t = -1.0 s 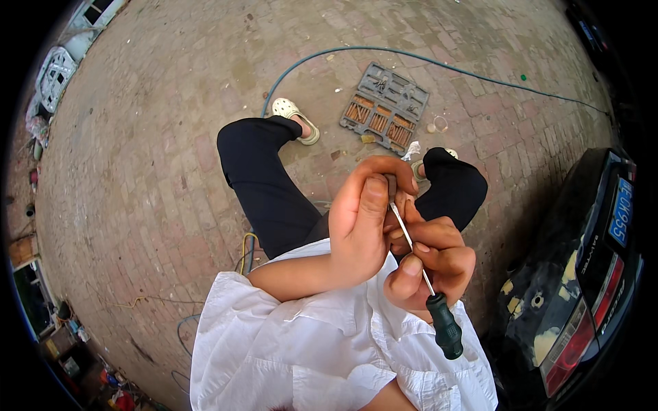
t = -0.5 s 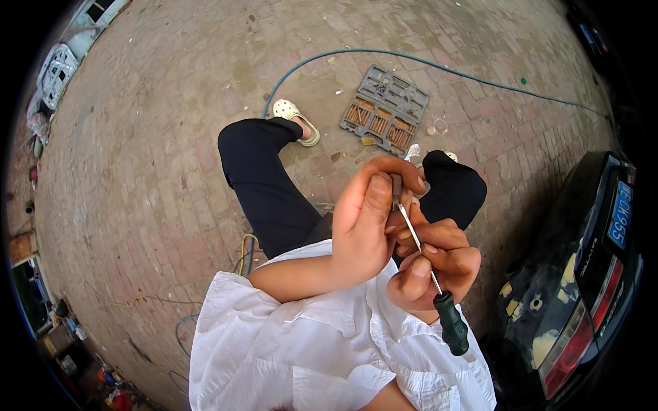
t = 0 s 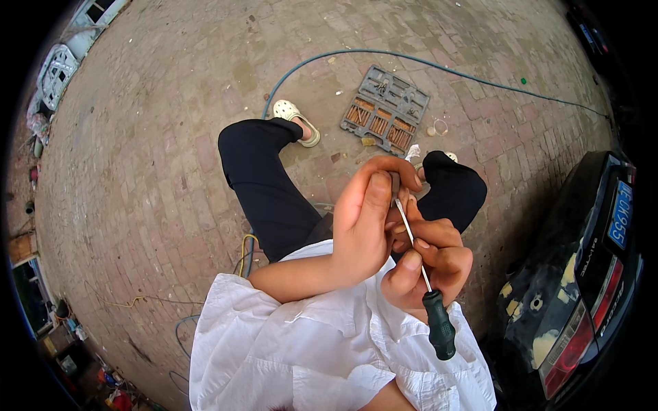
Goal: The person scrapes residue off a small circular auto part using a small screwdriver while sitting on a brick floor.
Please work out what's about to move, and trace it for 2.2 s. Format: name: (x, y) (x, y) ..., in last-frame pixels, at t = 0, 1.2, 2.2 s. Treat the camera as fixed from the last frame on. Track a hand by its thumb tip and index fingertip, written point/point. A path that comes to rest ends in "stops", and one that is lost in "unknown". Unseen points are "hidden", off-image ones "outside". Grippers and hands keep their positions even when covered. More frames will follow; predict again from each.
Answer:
small screwdriver with dark green handle: (428, 284) (447, 278) (436, 279)
right hand: (406, 255)/(426, 248) (429, 258)/(440, 248) (407, 251)/(430, 244)

